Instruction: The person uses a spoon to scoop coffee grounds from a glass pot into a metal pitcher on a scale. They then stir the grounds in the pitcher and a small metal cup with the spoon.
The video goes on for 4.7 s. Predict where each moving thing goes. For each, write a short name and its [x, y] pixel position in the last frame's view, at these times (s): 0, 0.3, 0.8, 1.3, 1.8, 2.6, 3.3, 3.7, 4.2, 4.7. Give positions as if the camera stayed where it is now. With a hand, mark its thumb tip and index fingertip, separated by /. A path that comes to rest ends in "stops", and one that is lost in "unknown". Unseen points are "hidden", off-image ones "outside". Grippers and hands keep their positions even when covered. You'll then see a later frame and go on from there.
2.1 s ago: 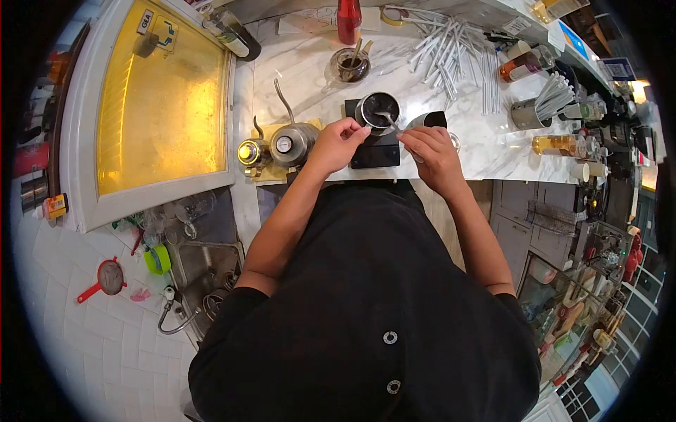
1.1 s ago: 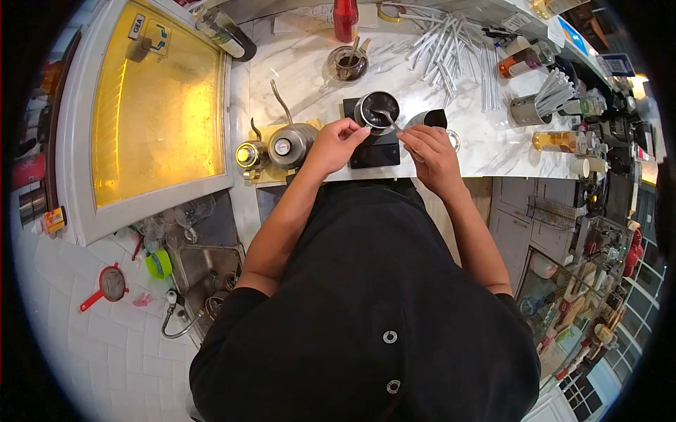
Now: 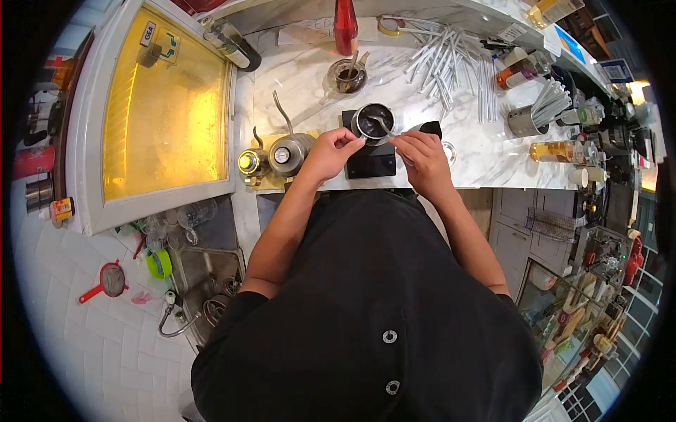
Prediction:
metal spoon: [389, 133] [391, 139] [394, 136] [398, 129] [399, 127] [402, 120] [401, 125] [404, 120] stops
right hand: [399, 152]/[392, 138] [405, 153]/[396, 142] [407, 151]/[400, 139] [411, 140]/[405, 130] [413, 136]/[403, 126] [415, 129]/[407, 119] [417, 132]/[408, 123] [417, 128]/[409, 118] stops

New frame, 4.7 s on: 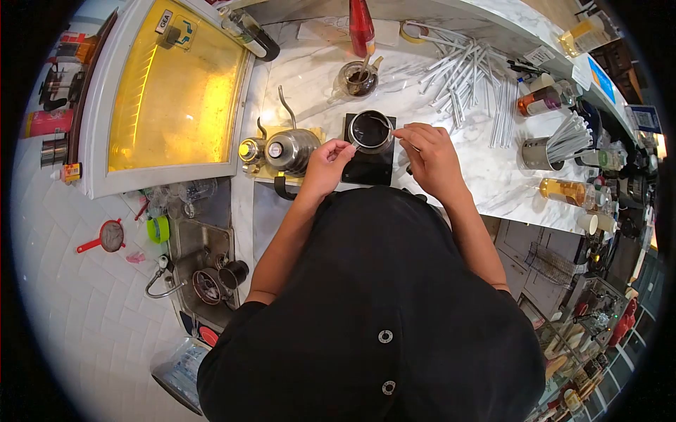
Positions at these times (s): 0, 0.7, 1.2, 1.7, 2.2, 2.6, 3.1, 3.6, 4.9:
right hand: [404, 143]/[397, 129] [402, 146]/[392, 134] [409, 156]/[402, 142] [407, 161]/[401, 144] [399, 156]/[393, 137] [399, 154]/[390, 139] stops

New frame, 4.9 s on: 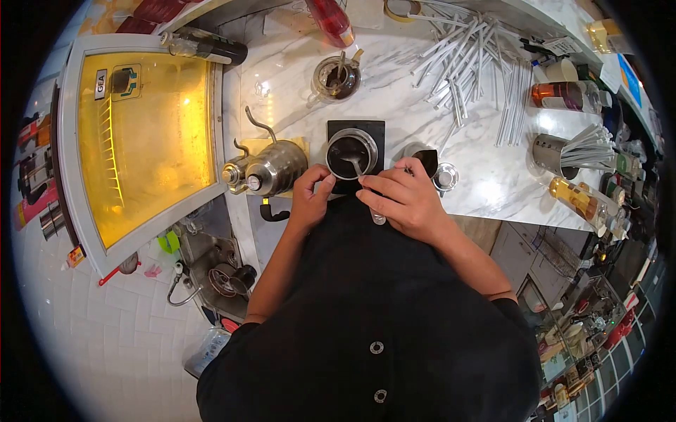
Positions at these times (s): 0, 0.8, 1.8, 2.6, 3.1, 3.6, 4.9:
metal spoon: [361, 177] [356, 174] [355, 183] [345, 179] [347, 180] [353, 193] [339, 191]
right hand: [376, 200]/[362, 191] [372, 197]/[359, 186] [369, 195]/[356, 187] [363, 193]/[347, 186] [364, 192]/[348, 182] [369, 200]/[360, 189] [357, 202]/[337, 196]

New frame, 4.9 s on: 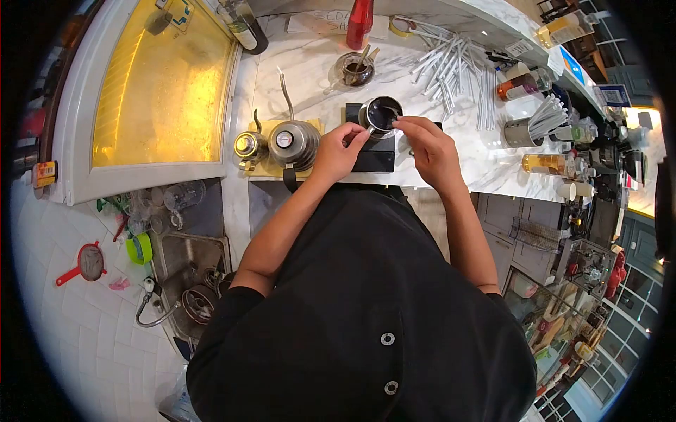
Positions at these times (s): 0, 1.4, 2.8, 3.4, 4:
metal spoon: [397, 119] [398, 119] [417, 122] [468, 142] [449, 126]
left hand: [365, 132]/[364, 132] [366, 134]/[364, 133] [366, 132]/[362, 120] [341, 111]/[341, 106] [339, 81]/[339, 82]
right hand: [410, 131]/[399, 120] [411, 133]/[399, 123] [429, 135]/[425, 123] [489, 150]/[490, 143] [445, 124]/[445, 118]

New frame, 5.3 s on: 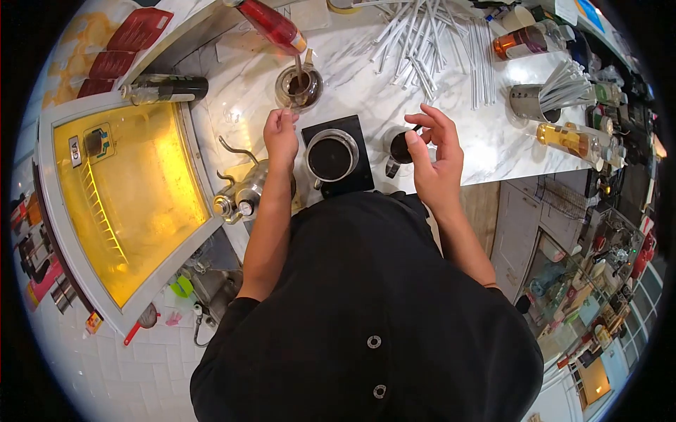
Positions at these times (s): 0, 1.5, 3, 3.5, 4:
glass pot with coffee grounds: [299, 87] [255, 255] [267, 187] [259, 182] [278, 208]
metal spoon coated with grounds: [299, 72] [334, 204] [370, 134] [363, 120] [349, 175]
left hand: [286, 107]/[292, 110] [262, 296]/[258, 274] [271, 228]/[270, 222] [264, 219]/[267, 212] [286, 253]/[280, 244]
right hand: [408, 134]/[422, 105] [310, 298]/[294, 316] [386, 198]/[366, 187] [360, 178]/[349, 169] [346, 242]/[338, 247]

